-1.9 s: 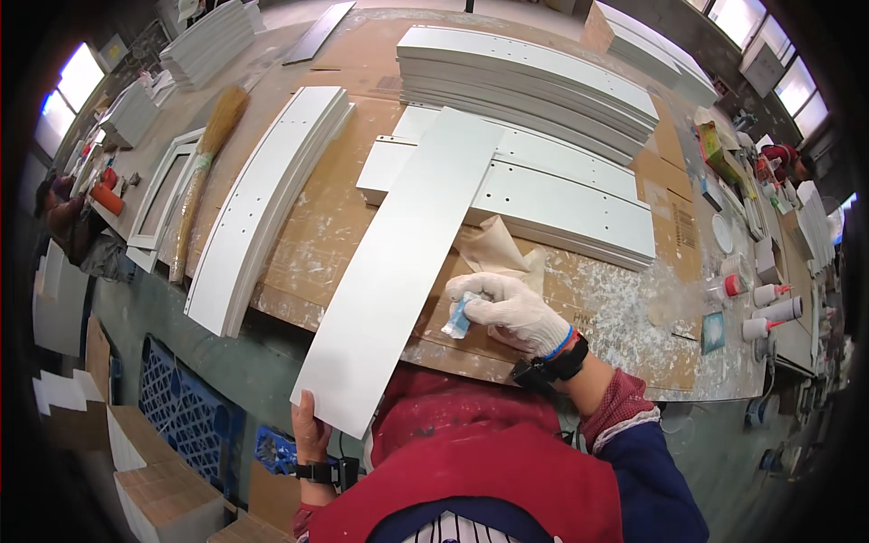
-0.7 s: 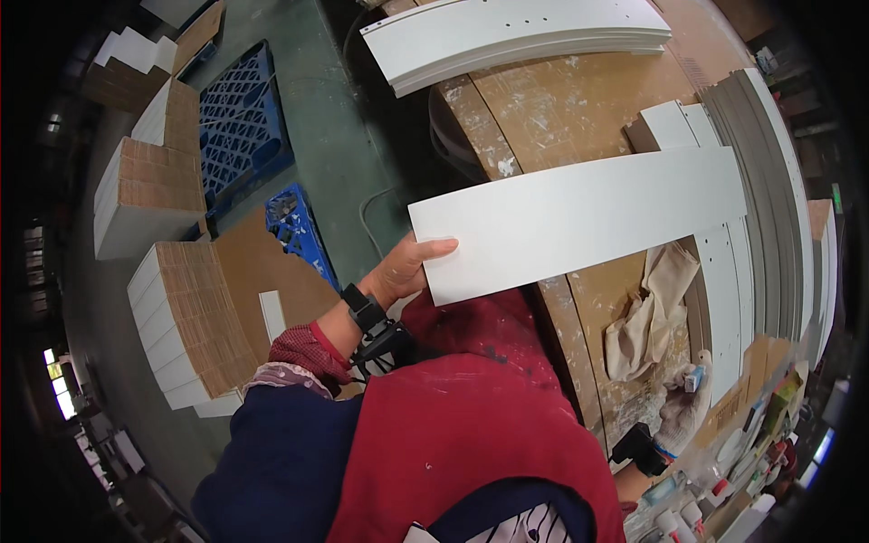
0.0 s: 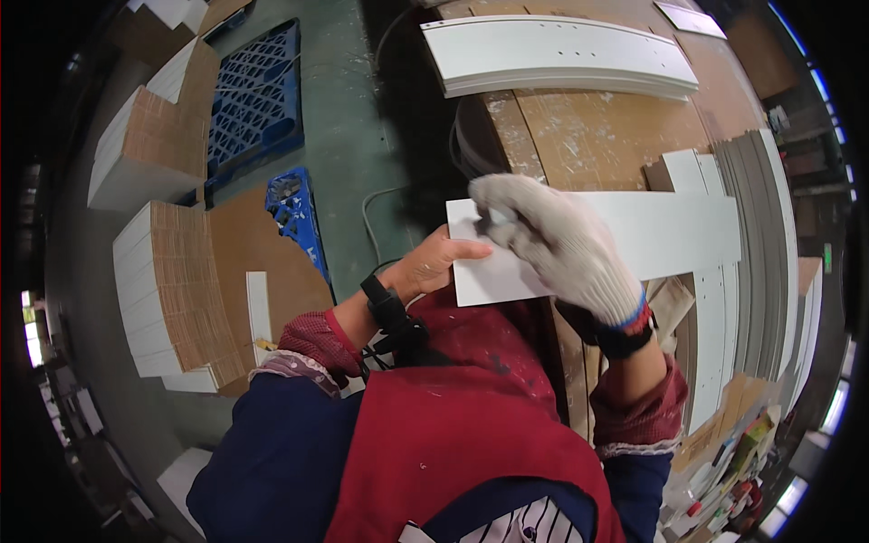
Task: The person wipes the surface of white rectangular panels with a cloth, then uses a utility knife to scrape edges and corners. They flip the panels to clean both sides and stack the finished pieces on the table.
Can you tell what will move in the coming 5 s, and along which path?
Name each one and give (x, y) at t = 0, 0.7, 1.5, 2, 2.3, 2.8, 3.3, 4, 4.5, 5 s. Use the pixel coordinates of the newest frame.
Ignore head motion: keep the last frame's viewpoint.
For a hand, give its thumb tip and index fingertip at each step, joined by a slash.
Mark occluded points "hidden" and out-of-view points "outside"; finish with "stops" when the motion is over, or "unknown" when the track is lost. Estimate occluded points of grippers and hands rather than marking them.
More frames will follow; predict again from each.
white rectangular panel: (635, 233) (642, 238) (612, 238) (621, 238) (608, 292) (592, 247) (591, 133) (564, 48) (553, 34) (553, 34)
small blue utility blade: (485, 221) (434, 183) (658, 410) (655, 407) stops
left hand: (490, 250)/(504, 222) (498, 254)/(511, 235) (492, 238)/(512, 211) (495, 264)/(516, 230) (499, 294)/(530, 276) (441, 232)/(495, 231) (356, 144)/(395, 140) (422, 55)/(420, 70) (541, 117)/(540, 123) (647, 163)/(645, 158)
right hand: (516, 228)/(500, 193) (447, 180)/(430, 169) (674, 387)/(679, 377) (710, 344)/(690, 315) (691, 320)/(680, 294) (676, 289)/(675, 259) (645, 147)/(639, 139) (607, 56)/(595, 76) (713, 253)/(702, 253) (698, 402)/(694, 418)

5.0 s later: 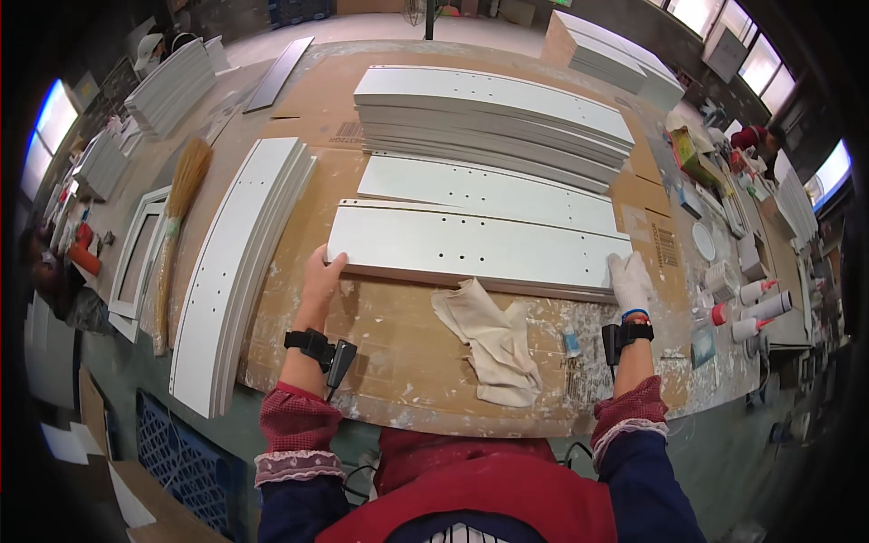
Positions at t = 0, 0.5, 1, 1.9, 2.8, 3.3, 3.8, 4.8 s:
white rectangular panel: (478, 246) (443, 303) (423, 316) (417, 337) (400, 362) (380, 367) (399, 349) (409, 329)
small blue utility blade: (572, 343) (572, 343) (572, 343) (572, 343) (572, 343) (572, 343) (572, 343) (565, 278)
cream wiping cloth: (492, 342) (492, 342) (462, 363) (509, 190) (421, 257) (389, 443) (454, 374) (491, 379)
left hand: (342, 255)/(342, 248) (301, 378)/(313, 368) (318, 426)/(317, 405) (321, 463)/(315, 439) (306, 447)/(338, 415) (295, 438)/(327, 407) (319, 433)/(329, 418) (311, 450)/(315, 435)
right hand: (612, 257)/(630, 258) (553, 226)/(570, 213) (469, 370)/(470, 349) (518, 198)/(522, 196) (452, 278)/(448, 271) (431, 441)/(412, 423) (471, 389)/(467, 350) (570, 265)/(572, 256)

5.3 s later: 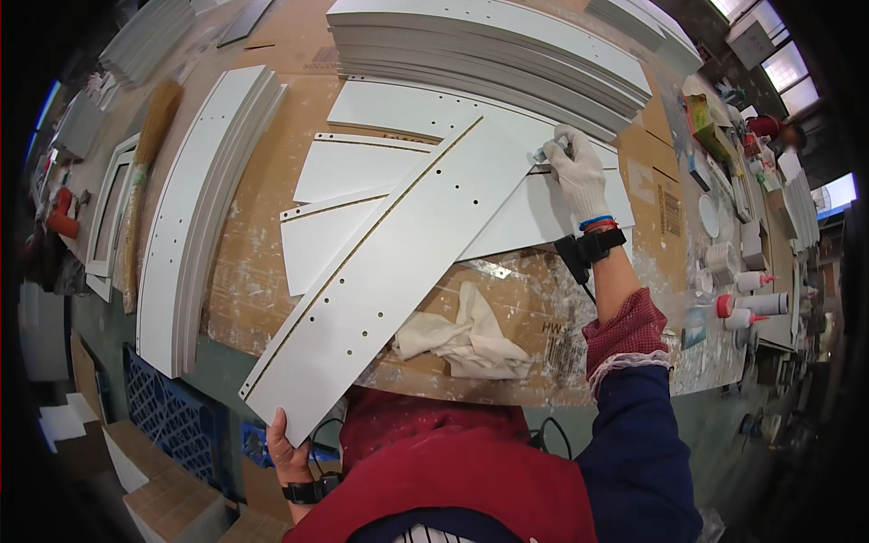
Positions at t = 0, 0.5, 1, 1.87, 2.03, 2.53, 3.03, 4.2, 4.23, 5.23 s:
white rectangular panel: (377, 271) (380, 273) (388, 271) (391, 279) (389, 278) (380, 282) (376, 286) (355, 325) (350, 330) (344, 357)
small blue utility blade: (543, 153) (547, 151) (494, 102) (493, 105) (496, 95) (476, 100) (409, 177) (260, 336) (252, 351) (245, 375)
left hand: (276, 410)/(281, 391) (278, 409)/(283, 390) (279, 408)/(282, 390) (284, 412)/(284, 392) (282, 412)/(284, 394) (292, 405)/(290, 383) (303, 392)/(302, 369) (315, 383)/(320, 361) stops
right hand: (548, 146)/(554, 137) (555, 140)/(561, 134) (489, 100)/(500, 89) (491, 92)/(501, 84) (492, 88)/(502, 80) (473, 94)/(477, 84) (406, 184)/(411, 161) (270, 332)/(243, 317) (263, 342)/(232, 332) (248, 366)/(224, 378)

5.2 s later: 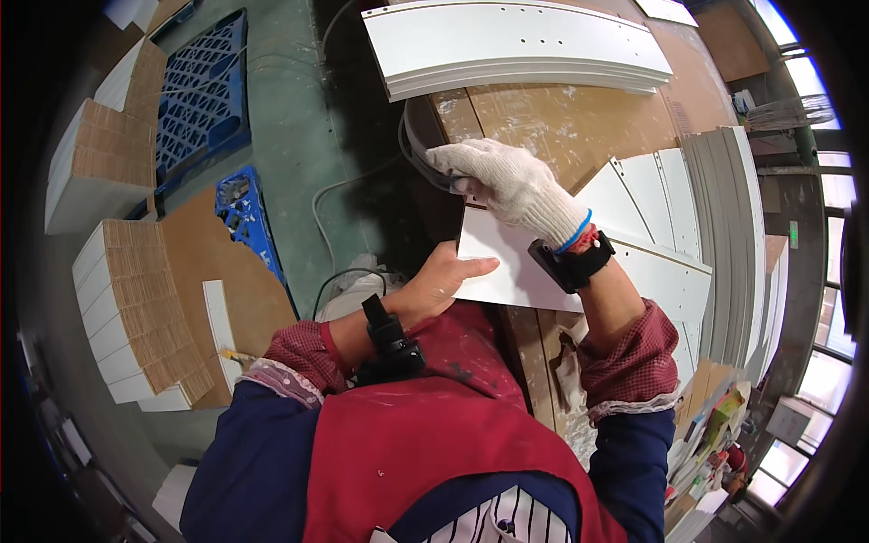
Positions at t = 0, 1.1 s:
white rectangular panel: (536, 278) (554, 260)
small blue utility blade: (458, 181) (518, 159)
right hand: (471, 181)/(441, 156) (526, 169)/(506, 135)

